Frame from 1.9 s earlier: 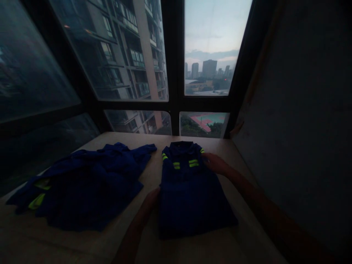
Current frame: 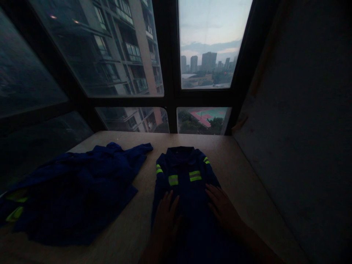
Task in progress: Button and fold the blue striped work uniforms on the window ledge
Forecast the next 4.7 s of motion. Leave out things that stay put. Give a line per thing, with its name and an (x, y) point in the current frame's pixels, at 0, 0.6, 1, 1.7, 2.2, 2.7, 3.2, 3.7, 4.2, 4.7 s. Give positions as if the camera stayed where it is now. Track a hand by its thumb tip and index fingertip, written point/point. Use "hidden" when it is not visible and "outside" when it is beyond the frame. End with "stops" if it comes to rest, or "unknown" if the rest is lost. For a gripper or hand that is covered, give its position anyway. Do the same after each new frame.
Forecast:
blue work jacket with reflective stripes: (190, 205) (188, 202) (189, 207) (191, 208) (191, 209) (190, 213) (191, 215) (191, 213) (187, 182) (186, 177)
left hand: (175, 212)/(177, 196) (171, 175)/(167, 166) (171, 179)/(168, 170) (188, 191)/(187, 180) (187, 191)/(187, 179) (148, 218)/(162, 208) (150, 227)/(166, 224) (155, 223)/(166, 218) (152, 188)/(158, 188) (158, 183)/(155, 177)
right hand: (211, 202)/(204, 190) (198, 172)/(200, 164) (200, 176)/(200, 167) (199, 182)/(193, 176) (199, 182)/(194, 176) (235, 224)/(225, 213) (236, 218)/(222, 210) (228, 218)/(219, 207) (222, 176)/(217, 174) (213, 172)/(213, 170)

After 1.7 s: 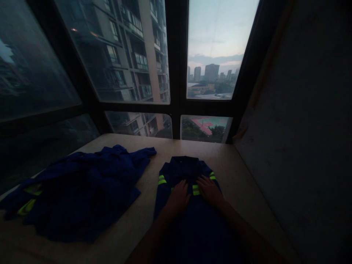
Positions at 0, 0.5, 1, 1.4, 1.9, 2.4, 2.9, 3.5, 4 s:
blue work jacket with reflective stripes: (193, 213) (192, 215) (192, 219) (193, 222) (193, 221) (191, 188) (189, 182) (187, 184) (195, 179)
left hand: (190, 196)/(189, 185) (189, 196)/(189, 184) (151, 219)/(164, 210) (152, 229)/(168, 227) (157, 225)/(168, 220) (157, 189)/(161, 191) (161, 186)/(158, 180) (167, 195)/(167, 183) (169, 196)/(169, 189)
right hand: (200, 188)/(195, 182) (200, 187)/(195, 181) (235, 231)/(225, 219) (236, 226)/(223, 217) (229, 225)/(220, 214) (224, 182)/(218, 180) (215, 178)/(215, 177) (204, 185)/(203, 174) (196, 186)/(195, 177)

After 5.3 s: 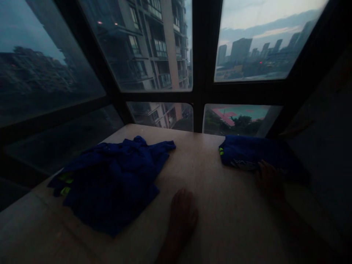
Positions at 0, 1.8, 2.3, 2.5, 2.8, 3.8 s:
blue work jacket with reflective stripes: (259, 156) (283, 166) stops
blue work jacket with reflective stripes: (107, 172) (94, 158) (176, 196) (200, 207) (204, 214) (233, 236)
left hand: (191, 210)/(191, 195) (52, 142)/(48, 135) unknown
right hand: (257, 172)/(258, 163) (250, 196)/(246, 185) (250, 195)/(245, 186) (254, 194)/(248, 188) (247, 183)/(240, 186) (274, 200)/(269, 190)

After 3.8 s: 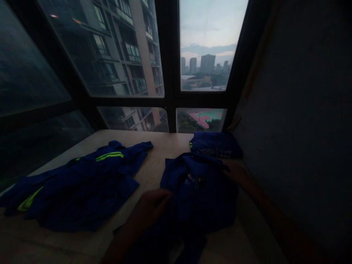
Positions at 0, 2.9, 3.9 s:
blue work jacket with reflective stripes: (195, 198) (171, 189) (175, 203)
left hand: (169, 198)/(173, 198) (160, 142)/(158, 137) (144, 218)/(153, 208)
right hand: (222, 171)/(220, 166) (182, 129)/(185, 125) (229, 203)/(224, 190)

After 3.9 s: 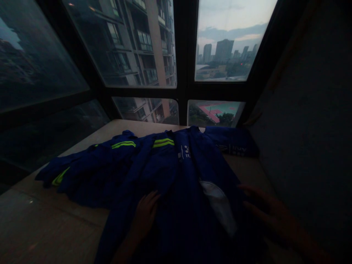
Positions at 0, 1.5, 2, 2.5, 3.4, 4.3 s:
blue work jacket with reflective stripes: (184, 194) (188, 195) (185, 183) (181, 181) (185, 167) (188, 184)
left hand: (154, 204)/(162, 196) (164, 189)/(166, 184) (157, 144)/(153, 141) (157, 147)/(154, 146) (155, 123)/(154, 123) (177, 235)/(180, 222)
right hand: (242, 202)/(236, 188) (218, 188)/(217, 185) unknown

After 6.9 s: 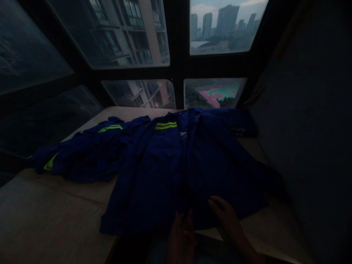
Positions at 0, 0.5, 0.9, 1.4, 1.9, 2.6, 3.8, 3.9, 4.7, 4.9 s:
blue work jacket with reflective stripes: (186, 170) (187, 169) (186, 168) (187, 168) (187, 168) (186, 170) (187, 164) (186, 163) (181, 161) (181, 161)
left hand: (182, 221)/(180, 209) (181, 205)/(186, 211) (187, 211)/(183, 232) (191, 206)/(192, 225) (192, 207)/(191, 229) (196, 227)/(198, 241) (173, 128)/(174, 127) (175, 122)/(174, 122) (174, 125)/(173, 124) (174, 126)/(172, 123)
right hand: (208, 200)/(207, 199) (209, 199)/(208, 199) (203, 212)/(196, 205) (199, 213)/(192, 207) (200, 216)/(192, 209) (198, 224)/(192, 221) (199, 119)/(197, 122) (191, 115)/(191, 114) (180, 122)/(180, 122) (181, 122)/(180, 122)

